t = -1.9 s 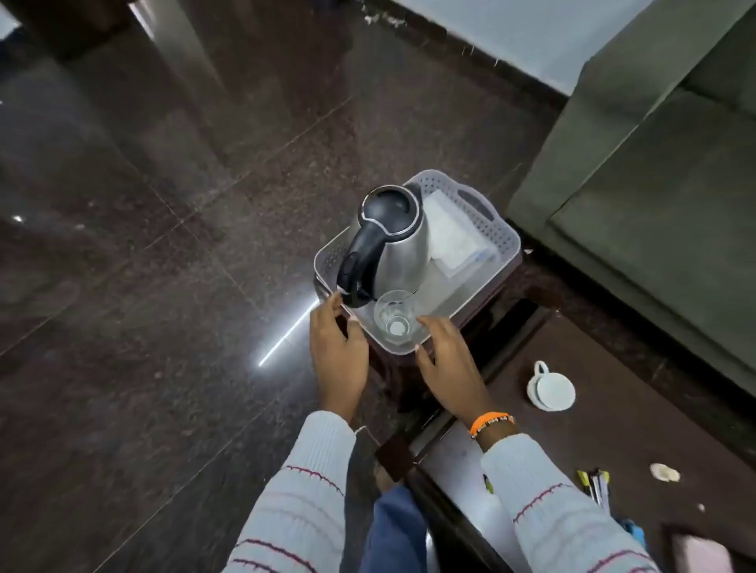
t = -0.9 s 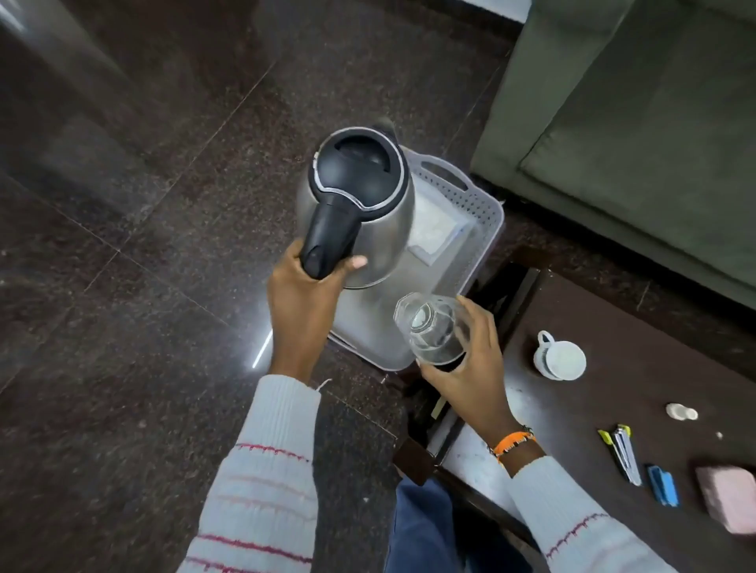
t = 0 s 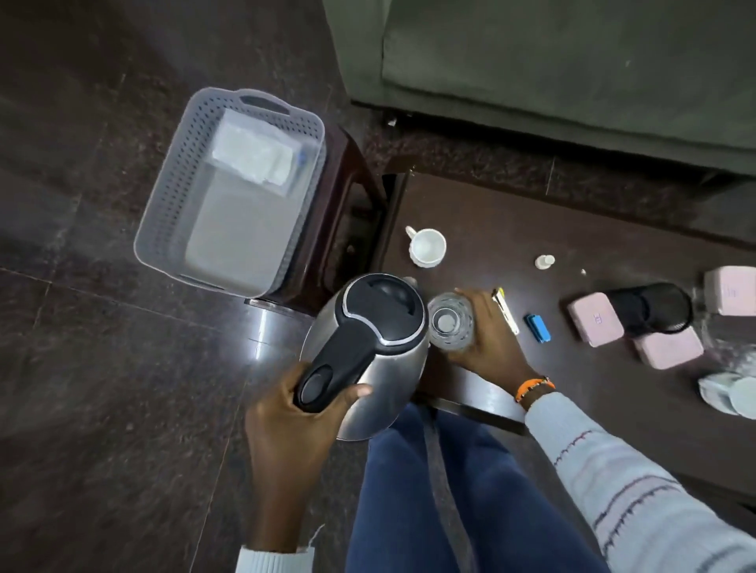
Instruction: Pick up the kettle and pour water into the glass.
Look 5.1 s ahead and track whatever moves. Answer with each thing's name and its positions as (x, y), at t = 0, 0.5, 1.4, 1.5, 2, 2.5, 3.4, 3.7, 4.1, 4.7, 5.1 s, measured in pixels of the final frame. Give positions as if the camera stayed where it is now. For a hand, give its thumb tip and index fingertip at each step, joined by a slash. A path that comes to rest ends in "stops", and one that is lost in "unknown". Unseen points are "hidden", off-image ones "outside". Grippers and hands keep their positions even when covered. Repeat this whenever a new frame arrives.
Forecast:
steel electric kettle with black handle: (366, 352) (382, 369) (426, 360) (430, 357) (438, 341) (450, 332) (446, 331) (450, 328) (443, 329) (435, 336) (431, 340)
left hand: (376, 390)/(334, 392) (379, 412)/(359, 415) (420, 396)/(423, 366) (420, 389)/(427, 364) (425, 372)/(438, 356) (429, 361)/(453, 355) (430, 343)/(432, 344) (429, 340)/(435, 342) (426, 337)/(430, 334) (423, 339)/(423, 340) (424, 340)/(419, 347)
right hand: (440, 350)/(452, 296) (435, 338)/(449, 293) (469, 363)/(465, 340) (470, 362)/(464, 346) (458, 340)/(459, 336) (459, 337)/(461, 334) (451, 335)/(461, 291) stops

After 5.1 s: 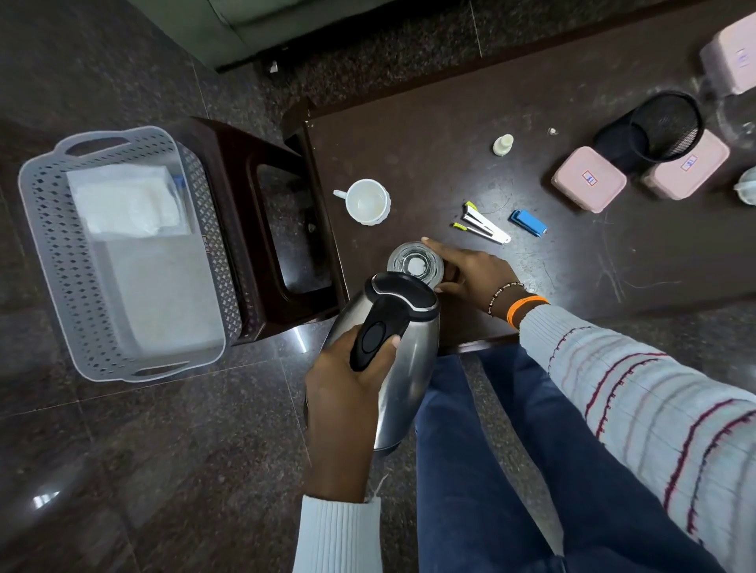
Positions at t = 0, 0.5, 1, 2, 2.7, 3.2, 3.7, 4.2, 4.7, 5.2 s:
steel electric kettle with black handle: (390, 350) (393, 348) (392, 338) (391, 336) (393, 342) (392, 340) (393, 338) (391, 338) (387, 335) (393, 327)
left hand: (392, 335)/(391, 345) (395, 328)/(391, 338) (394, 318)/(385, 337) (394, 321)/(373, 329) (392, 324)/(369, 329) (392, 320)/(367, 320) (392, 317)/(368, 318) (388, 309)/(368, 311) (389, 314)/(368, 312) (399, 306)/(374, 300)

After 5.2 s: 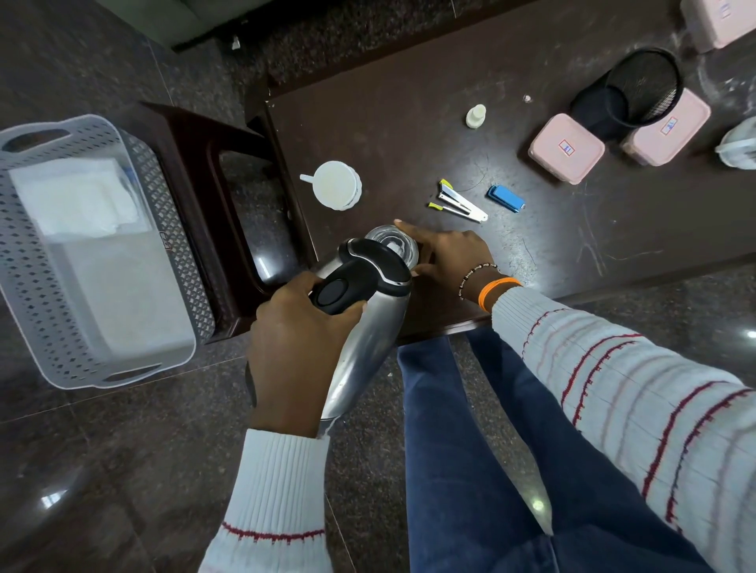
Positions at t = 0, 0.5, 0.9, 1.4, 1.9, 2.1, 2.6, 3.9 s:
left hand: (364, 297)/(338, 291) (360, 293)/(333, 290) (374, 284)/(345, 284) (370, 294)/(341, 297) (369, 292)/(340, 295) (370, 291)/(342, 292) (368, 287)/(345, 298) (349, 270)/(324, 277)

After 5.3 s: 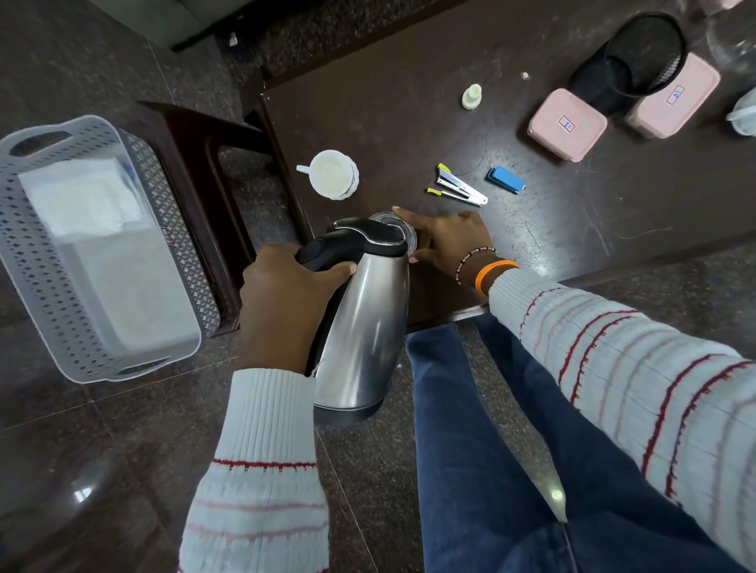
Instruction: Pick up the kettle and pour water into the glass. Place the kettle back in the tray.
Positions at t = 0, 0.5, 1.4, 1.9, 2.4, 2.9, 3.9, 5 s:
steel electric kettle with black handle: (358, 317) (359, 315) (373, 312) (374, 312) (374, 317) (363, 314) (126, 329) (125, 259)
left hand: (353, 257)/(325, 264) (358, 255)/(327, 259) (368, 253)/(335, 260) (367, 256)/(334, 265) (361, 284)/(337, 305) (350, 355)/(324, 345) outside (44, 365)/(20, 383)
right hand: (408, 249)/(397, 202) (406, 248)/(398, 202) (408, 245)/(398, 203) (409, 246)/(397, 202) (408, 247)/(397, 202) (410, 249)/(395, 200) (206, 288)/(198, 283) (197, 302)/(188, 274)

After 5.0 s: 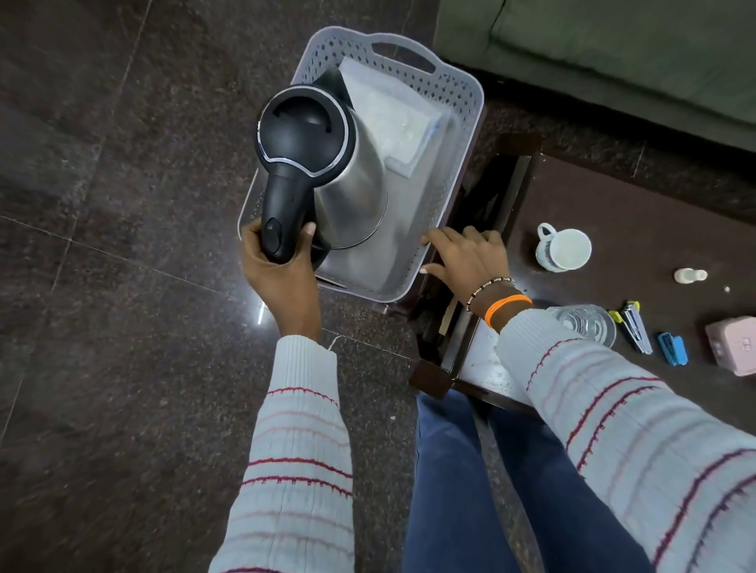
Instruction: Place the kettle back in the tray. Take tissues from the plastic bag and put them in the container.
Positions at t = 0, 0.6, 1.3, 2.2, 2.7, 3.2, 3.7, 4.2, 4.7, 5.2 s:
steel electric kettle with black handle: (319, 171) (310, 190) stops
clear drinking glass: (584, 327) (584, 327) (587, 331) (748, 289) (743, 290) (753, 293) stops
blue-zip plastic bag of tissues: (396, 116) (396, 116) (396, 116) (396, 116) (396, 116) (396, 116) (396, 116) (396, 116) (390, 108) (518, 225)
left hand: (314, 224)/(284, 222) (470, 330)/(470, 312) (587, 374)/(604, 371) outside outside (710, 315)/(739, 307) (483, 265)/(497, 250) (394, 244)/(400, 228) (390, 235)/(399, 222) (498, 238)/(501, 229)
right hand: (423, 265)/(429, 237) (525, 319)/(536, 282) (601, 361)/(614, 307) outside outside (719, 301)/(708, 278) (525, 247)/(510, 233) (411, 191)/(398, 177) (429, 133)/(420, 116) (585, 249)/(588, 230)

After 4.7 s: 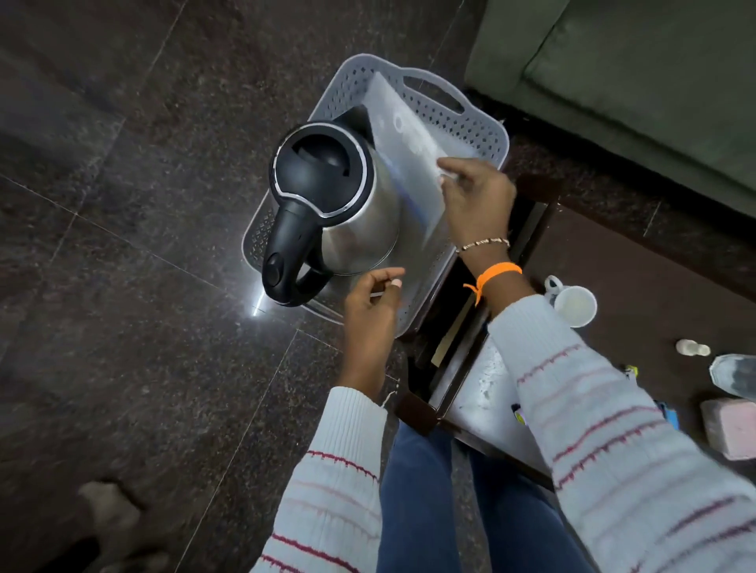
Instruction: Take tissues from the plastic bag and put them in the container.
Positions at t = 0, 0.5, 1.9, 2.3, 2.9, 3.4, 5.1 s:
blue-zip plastic bag of tissues: (413, 148) (525, 288) (746, 529) outside (731, 521) (735, 505) (721, 499)
left hand: (395, 279)/(406, 268) (506, 299)/(510, 290) (724, 520)/(659, 461) outside (688, 524)/(712, 532) (703, 506)/(726, 490) (745, 518)/outside
right hand: (449, 181)/(442, 161) (593, 324)/(598, 306) outside outside outside outside (681, 473)/(679, 453)

